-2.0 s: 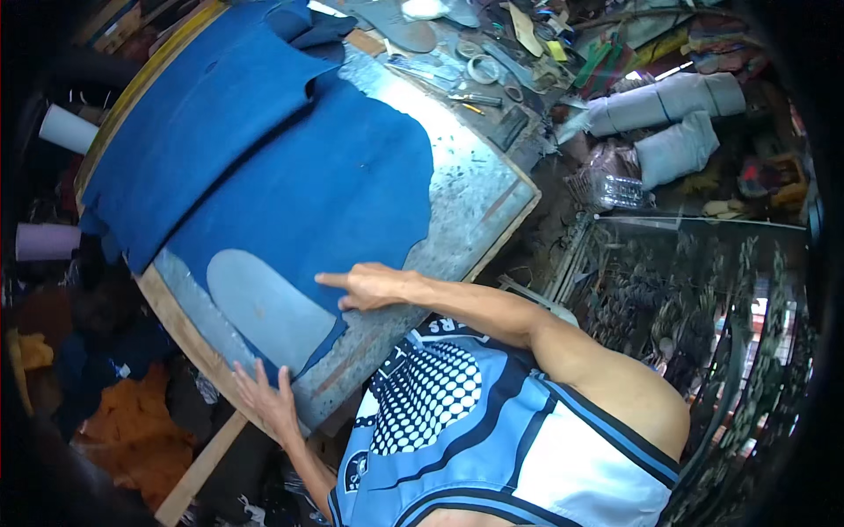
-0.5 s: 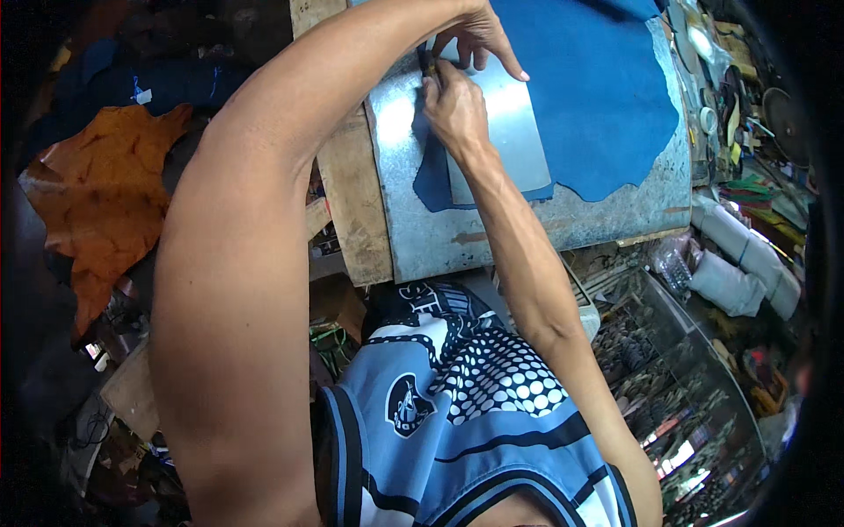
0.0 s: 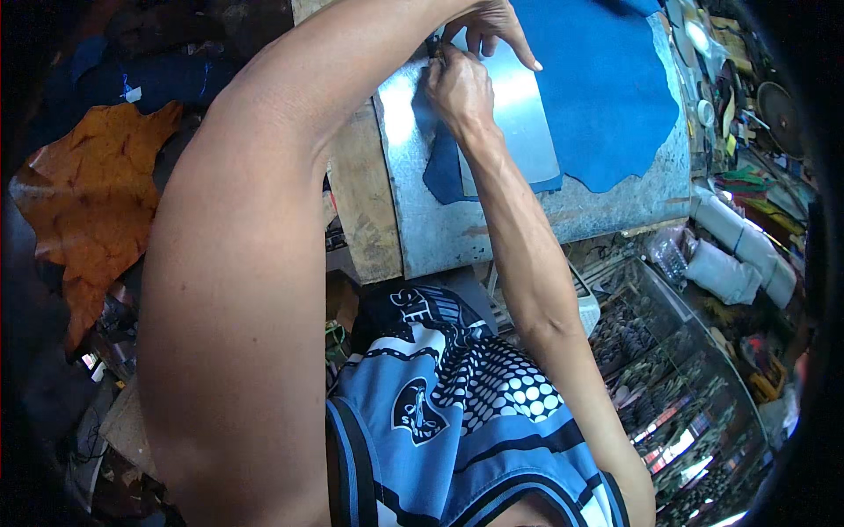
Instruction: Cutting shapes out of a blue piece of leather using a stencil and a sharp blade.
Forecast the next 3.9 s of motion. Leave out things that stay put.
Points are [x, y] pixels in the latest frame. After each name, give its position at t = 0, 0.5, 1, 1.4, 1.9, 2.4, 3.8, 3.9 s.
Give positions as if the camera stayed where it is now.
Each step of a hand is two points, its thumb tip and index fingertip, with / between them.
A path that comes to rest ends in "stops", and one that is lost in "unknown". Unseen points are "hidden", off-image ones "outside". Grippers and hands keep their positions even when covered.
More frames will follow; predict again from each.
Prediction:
small cutting knife: [434, 50] [436, 53] [434, 66] [432, 87] [456, 100] [467, 134] [458, 138] [458, 140]
left hand: [538, 67]/[475, 53] [539, 72]/[478, 52] [531, 74]/[473, 53] [496, 66]/[474, 57] [461, 70]/[467, 64] [465, 103]/[472, 77] [440, 97]/[449, 84] [442, 98]/[450, 84]
right hand: [437, 61]/[441, 47] [435, 61]/[441, 52] [435, 73]/[438, 63] [438, 100]/[440, 84] [460, 119]/[458, 97] [473, 157]/[474, 133] [464, 154]/[462, 133] [463, 157]/[461, 135]

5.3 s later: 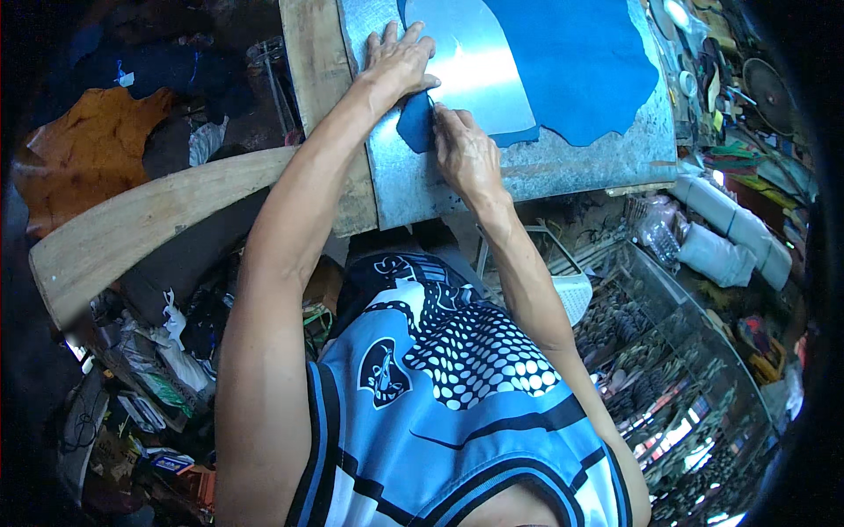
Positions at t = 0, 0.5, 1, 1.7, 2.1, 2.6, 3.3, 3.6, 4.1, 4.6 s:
small cutting knife: [434, 113] [440, 132] [440, 146] [437, 150] hidden hidden [463, 12] [406, 21] [390, 10] [397, 2]
blue leather offcut with a wide end: [414, 126] [414, 126] [414, 126] [414, 126] [340, 108] [340, 95] stops
left hand: [431, 83]/[426, 50] [437, 110]/[450, 68] [433, 124]/[446, 69] [437, 120]/[447, 72] [449, 86]/[450, 72] [444, 75]/[444, 65] [461, 75]/[427, 50] [464, 77]/[422, 47] [456, 76]/[419, 41] [461, 80]/[418, 33]
right hand: [441, 130]/[440, 111] [444, 148]/[445, 125] [445, 170]/[446, 148] [455, 186]/[437, 154] [368, 174]/[359, 130] [386, 182]/[384, 149] [477, 16]/[458, 4] [414, 15]/[396, 15] [405, 0]/[388, 7] outside/[388, 1]

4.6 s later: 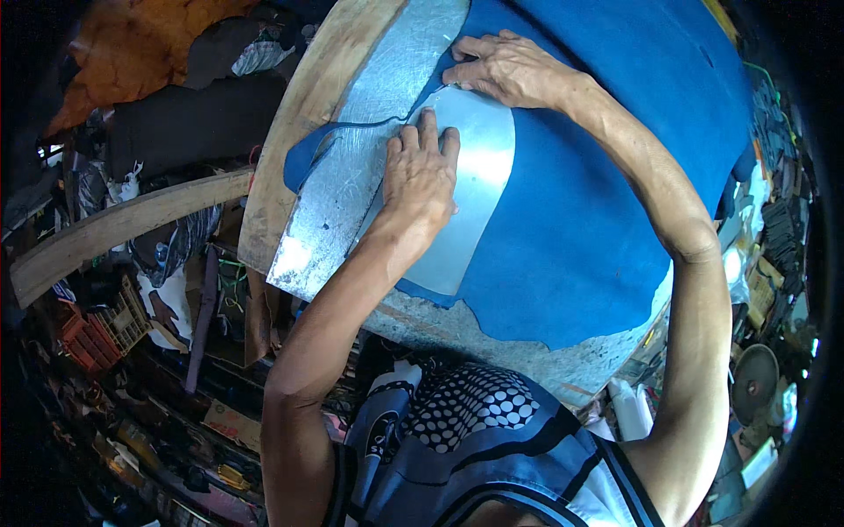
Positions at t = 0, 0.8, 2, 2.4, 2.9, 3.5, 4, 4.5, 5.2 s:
small cutting knife: [455, 84] [493, 78] [511, 100] [519, 121] [515, 125] [495, 209] [460, 284] [455, 322] [368, 252]
left hand: [449, 203]/[448, 130] [448, 202]/[448, 131] [441, 180]/[467, 128] [447, 193]/[465, 124] [450, 208]/[484, 141] [451, 208]/[488, 138] [447, 226]/[472, 172] [451, 244]/[466, 182] [376, 210]/[401, 180]
right hand: [468, 84]/[450, 77] [500, 78]/[487, 68] [519, 109]/[519, 97] [522, 128]/[525, 121] [516, 139]/[523, 118] [492, 219]/[503, 203] [454, 296]/[467, 282] [449, 331]/[467, 316] [385, 267]/[372, 249]

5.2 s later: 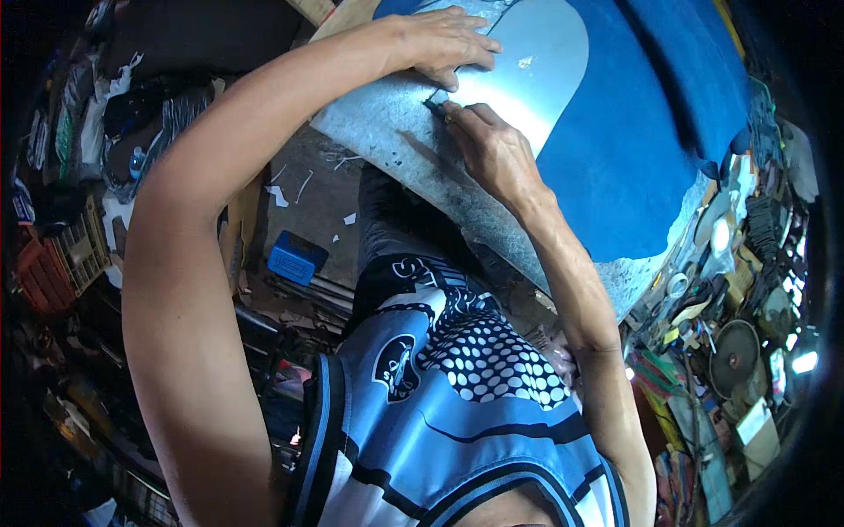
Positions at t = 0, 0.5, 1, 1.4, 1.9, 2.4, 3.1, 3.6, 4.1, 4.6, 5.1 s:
small cutting knife: [447, 112] [448, 114] [482, 141] [508, 158] [518, 168] [532, 182] [547, 189] [521, 181] [532, 183] [541, 181] [522, 89]
left hand: [450, 86]/[483, 66] [437, 94]/[490, 64] [437, 96]/[489, 73] [459, 98]/[488, 79] [507, 141]/[520, 80] [503, 139]/[516, 82] [510, 139]/[514, 82] [481, 155]/[495, 131] [483, 164]/[493, 142] [469, 152]/[483, 125] [438, 98]/[418, 72]
right hand: [462, 132]/[453, 110] [466, 142]/[453, 108] [500, 162]/[485, 133] [521, 177]/[509, 153] [534, 193]/[520, 166] [546, 198]/[535, 176] [558, 201]/[552, 185] [526, 193]/[525, 176] [543, 195]/[540, 178] [553, 192]/[545, 177] [505, 94]/[514, 92]

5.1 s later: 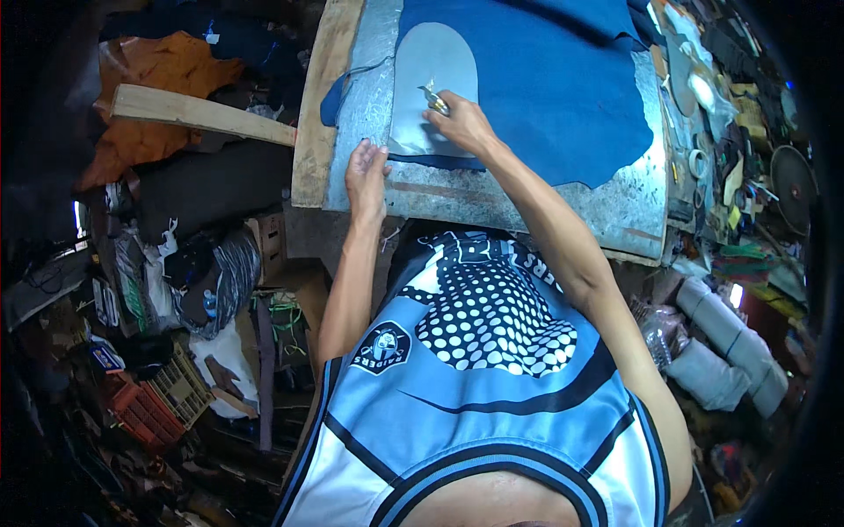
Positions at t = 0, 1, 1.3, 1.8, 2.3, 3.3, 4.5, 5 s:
arch-shaped metal stencil: [433, 92] [433, 92] [433, 92] [433, 92] [433, 92] [423, 83] [531, 111] [531, 111]
small cutting knife: [437, 103] [440, 98] [443, 96] [445, 96] [493, 118] [493, 133] [640, 161] [470, 47]
thin blue leather strip: [435, 161] [430, 160] [428, 161] [436, 193] [427, 178] stops
left hand: [387, 148]/[368, 140] [402, 157]/[405, 160] [403, 157]/[406, 164] [409, 219]/[415, 221] [426, 162]/[400, 129] [393, 136]/[403, 147] [396, 78]/[395, 64] [408, 34]/[408, 23]
right hand: [427, 115]/[436, 109] [425, 104]/[448, 103] [422, 100]/[449, 102] [427, 100]/[450, 101] [473, 103]/[477, 113] [481, 98]/[474, 117] [617, 150]/[618, 149] [451, 45]/[456, 50]

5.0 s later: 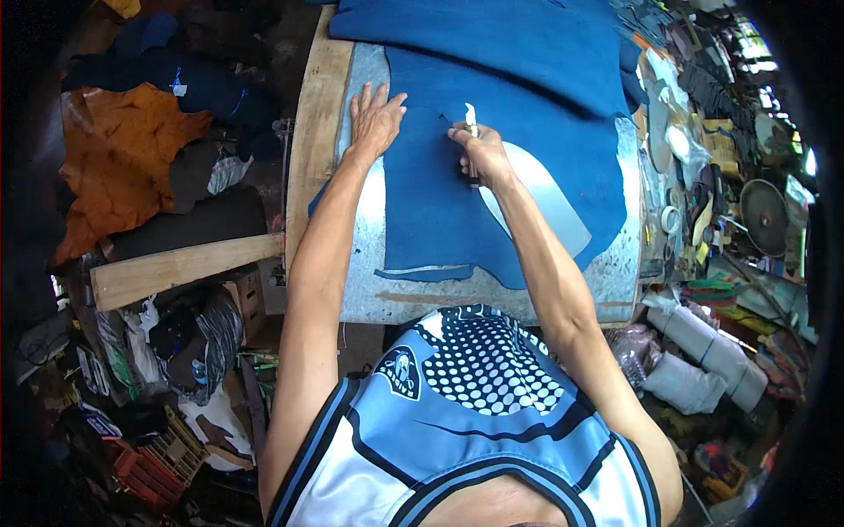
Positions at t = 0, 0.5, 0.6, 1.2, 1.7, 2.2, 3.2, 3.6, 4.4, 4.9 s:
small cutting knife: [471, 133] [444, 121] [444, 124] [504, 138] [414, 153] [390, 145] [406, 124] [420, 123] [405, 125] [397, 128]
left hand: [403, 108]/[402, 93] [428, 94]/[410, 69] [426, 92]/[411, 69] [383, 133]/[374, 120] [375, 153]/[370, 153] [376, 151]/[371, 150] [396, 147]/[380, 138] [396, 148]/[389, 151] [380, 137]/[381, 139] [380, 138]/[381, 141]
right hand: [451, 132]/[455, 134] [432, 126]/[444, 134] [432, 126]/[444, 133] [479, 131]/[486, 138] [421, 159]/[411, 145] [404, 132]/[389, 136] [421, 120]/[406, 113] [432, 123]/[417, 114] [418, 115]/[401, 116] [405, 121]/[394, 121]

